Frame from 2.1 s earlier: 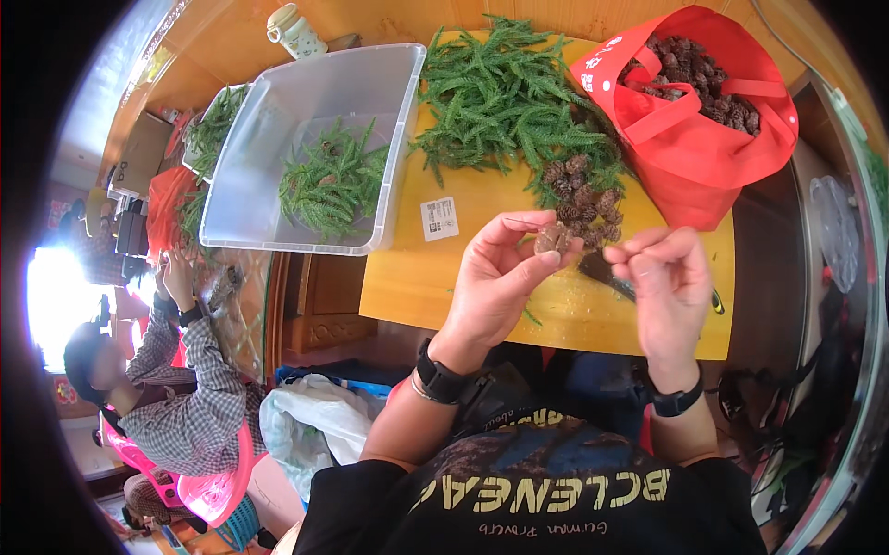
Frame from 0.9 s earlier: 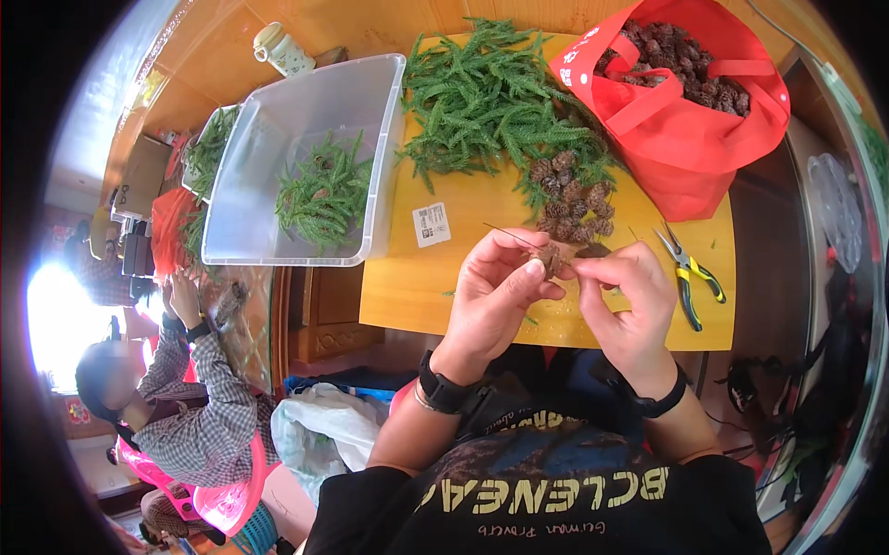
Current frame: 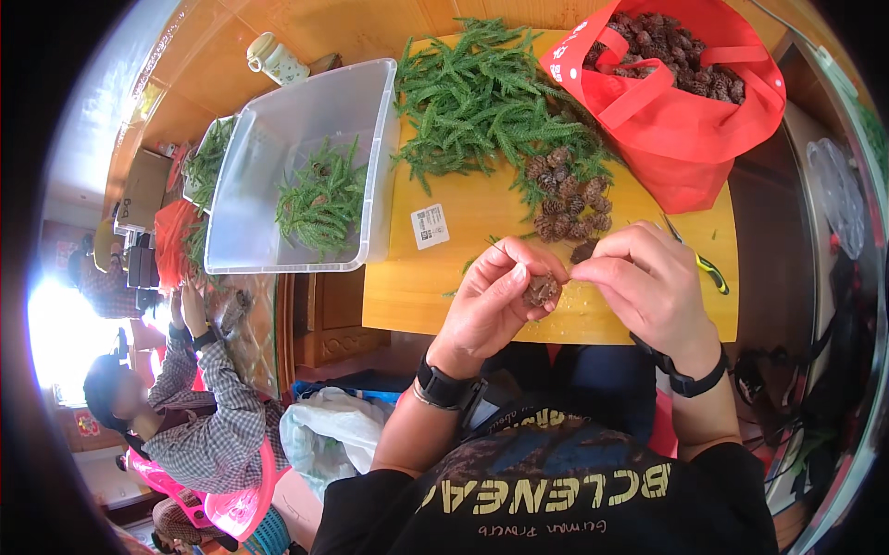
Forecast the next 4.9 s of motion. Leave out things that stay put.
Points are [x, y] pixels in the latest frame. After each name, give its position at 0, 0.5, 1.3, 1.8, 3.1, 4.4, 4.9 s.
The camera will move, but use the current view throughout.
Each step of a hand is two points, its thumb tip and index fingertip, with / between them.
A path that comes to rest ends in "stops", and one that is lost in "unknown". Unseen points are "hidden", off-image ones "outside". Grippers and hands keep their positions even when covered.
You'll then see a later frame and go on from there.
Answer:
small brown pine cone: [542, 290] [551, 299] [563, 291] [552, 277] [557, 289] [561, 284] [556, 280]
thin brown wire: [564, 282] [574, 294] [564, 263] [551, 248] [575, 268] [590, 275] [562, 260]
left hand: [516, 265]/[533, 266] [525, 268]/[539, 275] [554, 287]/[551, 271] [535, 267]/[532, 256] [552, 293]/[548, 284] [562, 286]/[556, 264] [536, 270]/[543, 260]
right hand: [603, 276]/[588, 269] [577, 312]/[576, 276] [582, 309]/[590, 291] [571, 286]/[578, 281] [567, 295]/[592, 247] [601, 293]/[608, 267] [689, 291]/[702, 260]

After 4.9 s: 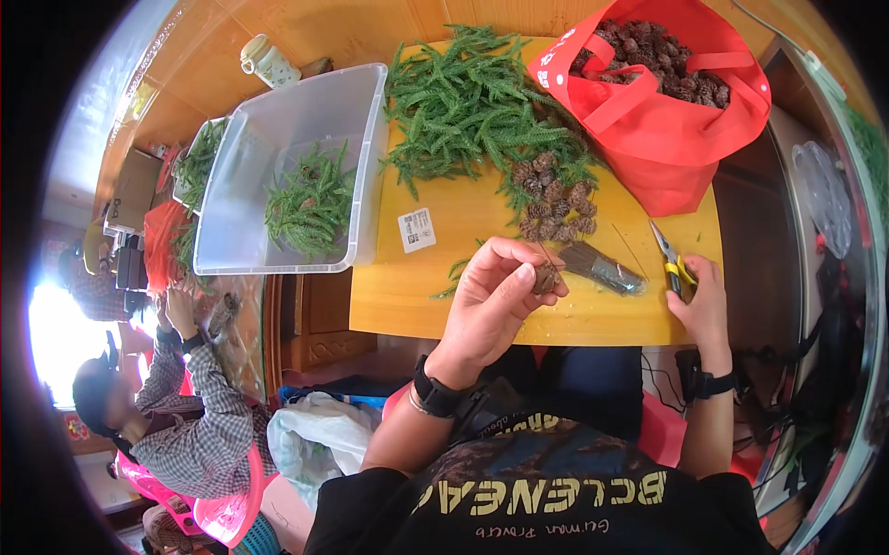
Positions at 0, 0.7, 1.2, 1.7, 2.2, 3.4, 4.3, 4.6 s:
small brown pine cone: [545, 279] [548, 286] [545, 288] [547, 295] [552, 286] [557, 273] [590, 312] [597, 298]
yellow and black needle-nose pliers: [674, 265] [626, 307] [623, 309] [622, 313] [621, 312] [620, 310] [673, 264] [673, 264]
left hand: [524, 270]/[531, 260] [527, 277]/[534, 263] [528, 277]/[534, 267] [532, 282]/[538, 275] [542, 287]/[539, 274] [549, 286]/[544, 274] [587, 327]/[583, 301] [535, 291]/[509, 264]
right hand: [676, 293]/[689, 262] [643, 341]/[656, 332] [640, 337]/[650, 324] [638, 343]/[648, 329] [635, 340]/[645, 331] [630, 350]/[645, 342] [609, 315]/[602, 291] [611, 289]/[596, 283]

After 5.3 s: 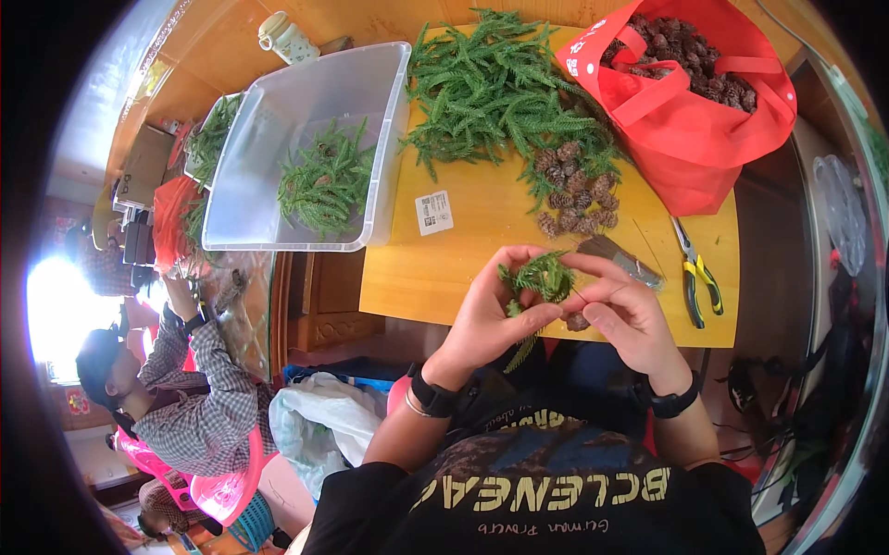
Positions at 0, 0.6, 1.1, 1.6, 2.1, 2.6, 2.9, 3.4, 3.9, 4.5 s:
small brown pine cone: [576, 321] [587, 315] [595, 317] hidden hidden hidden hidden hidden hidden hidden
green pine sprig: [542, 280] [552, 286] [570, 341] [592, 339] [570, 286] [567, 280] [575, 285] [569, 282] [575, 278] [585, 279]
thin brown wire: [575, 291] hidden hidden hidden hidden [593, 309] [588, 314] [584, 316] [665, 346] [583, 312]
left hand: [557, 307]/[545, 253] [548, 304]/[542, 240] [553, 296]/[576, 251] [584, 323]/[575, 303] [558, 297]/[546, 260] [562, 308]/[551, 301] [564, 314]/[556, 304] [563, 310]/[555, 298] [562, 303]/[549, 289] [567, 307]/[549, 286]
right hand: [593, 302]/[572, 301] [595, 297]/[575, 291] [602, 312]/[587, 315] [591, 309]/[569, 310] [599, 370]/[591, 358] [599, 348]/[599, 336] [594, 359]/[595, 350] [598, 326]/[593, 317] [640, 337]/[629, 321] [602, 326]/[596, 311]

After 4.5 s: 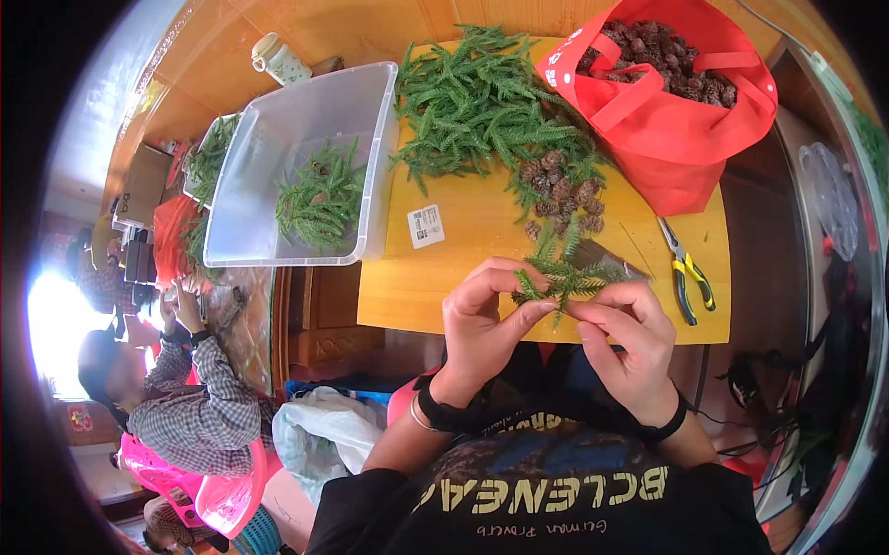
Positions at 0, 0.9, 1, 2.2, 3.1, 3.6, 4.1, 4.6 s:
small brown pine cone: hidden hidden hidden hidden hidden [597, 323] [593, 312] [593, 295]
green pine sprig: [563, 276] [578, 258] [581, 257] [568, 360] [582, 329] [567, 278] [576, 281] [583, 278]
left hand: [551, 307]/[532, 287] [546, 305]/[568, 261] [543, 303]/[561, 256] [572, 339]/[590, 297] [556, 308]/[558, 291] [544, 282]/[539, 269] [553, 293]/[550, 283] [563, 292]/[557, 273]
right hand: [587, 323]/[580, 309] [578, 304]/[566, 296] [581, 303]/[568, 296] [604, 351]/[600, 358] [630, 307]/[616, 311] [594, 327]/[583, 293] [583, 322]/[594, 294] [582, 310]/[604, 284]

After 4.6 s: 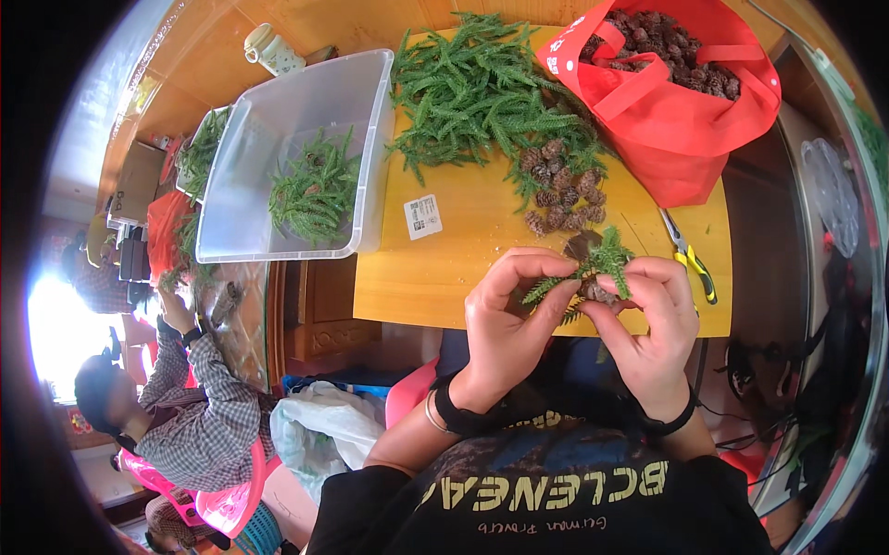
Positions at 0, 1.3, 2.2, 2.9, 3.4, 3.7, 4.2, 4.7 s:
small brown pine cone: [600, 290] hidden hidden hidden hidden hidden [563, 339] [541, 346]
green pine sprig: [590, 272] [596, 302] [587, 341] [583, 353] [575, 305] [563, 265] [558, 342] [538, 354]
thin brown wire: hidden hidden [584, 320] hidden hidden hidden [560, 284] [551, 288]
left hand: [569, 287]/[564, 267] [579, 320]/[572, 302] [568, 353]/[575, 344] [570, 366]/[571, 353] [559, 338]/[563, 331] [561, 311]/[563, 303] [547, 338]/[533, 321] [530, 354]/[513, 316]
right hand: [588, 305]/[612, 279] [590, 324]/[623, 308] [598, 344]/[610, 320] [592, 359]/[605, 329] [581, 331]/[603, 298] [586, 301]/[608, 255] [683, 285]/[697, 254] [693, 290]/[707, 289]

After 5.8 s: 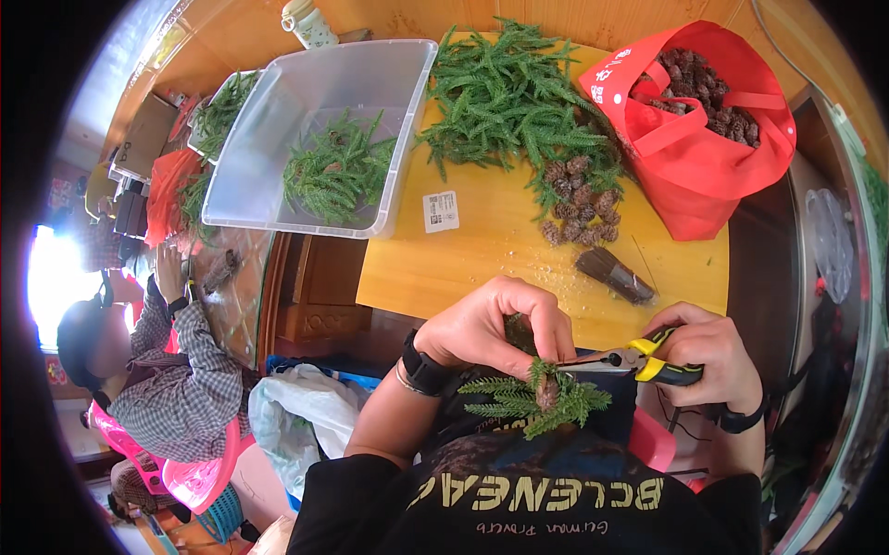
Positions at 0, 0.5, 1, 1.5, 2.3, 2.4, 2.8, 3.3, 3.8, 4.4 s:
small brown pine cone: [546, 391] [544, 383] [543, 375] [541, 366] [529, 373] [534, 365] [531, 360] [528, 353] hidden hidden
yellow and black needle-nose pliers: [640, 359] [652, 322] [659, 342] [666, 313] [633, 343] [635, 337] [635, 306] [647, 322] [630, 335] [635, 313]
green pine sprig: [542, 397] [569, 269] [556, 334] [541, 374] [534, 387] [535, 378] [551, 253] [534, 365] [533, 389] [552, 290]
thin brown wire: [578, 350] [574, 342] [571, 335] [567, 326] hidden hidden hidden hidden hidden hidden
left hand: [537, 390]/[540, 363] [554, 303]/[558, 299] [544, 325]/[544, 314] [529, 365]/[526, 335] [523, 381]/[527, 344] [520, 369]/[522, 336] [531, 288]/[533, 283] [529, 363]/[517, 332] [521, 382]/[521, 341] [523, 316]/[521, 305]
right hand: [664, 382]/[672, 371] [670, 366]/[686, 358] [690, 388]/[714, 366] [698, 365]/[719, 342] [659, 370]/[671, 358] [659, 366]/[677, 358] [663, 361]/[687, 351] [677, 370]/[700, 341] [655, 368]/[675, 348] [657, 361]/[684, 356]

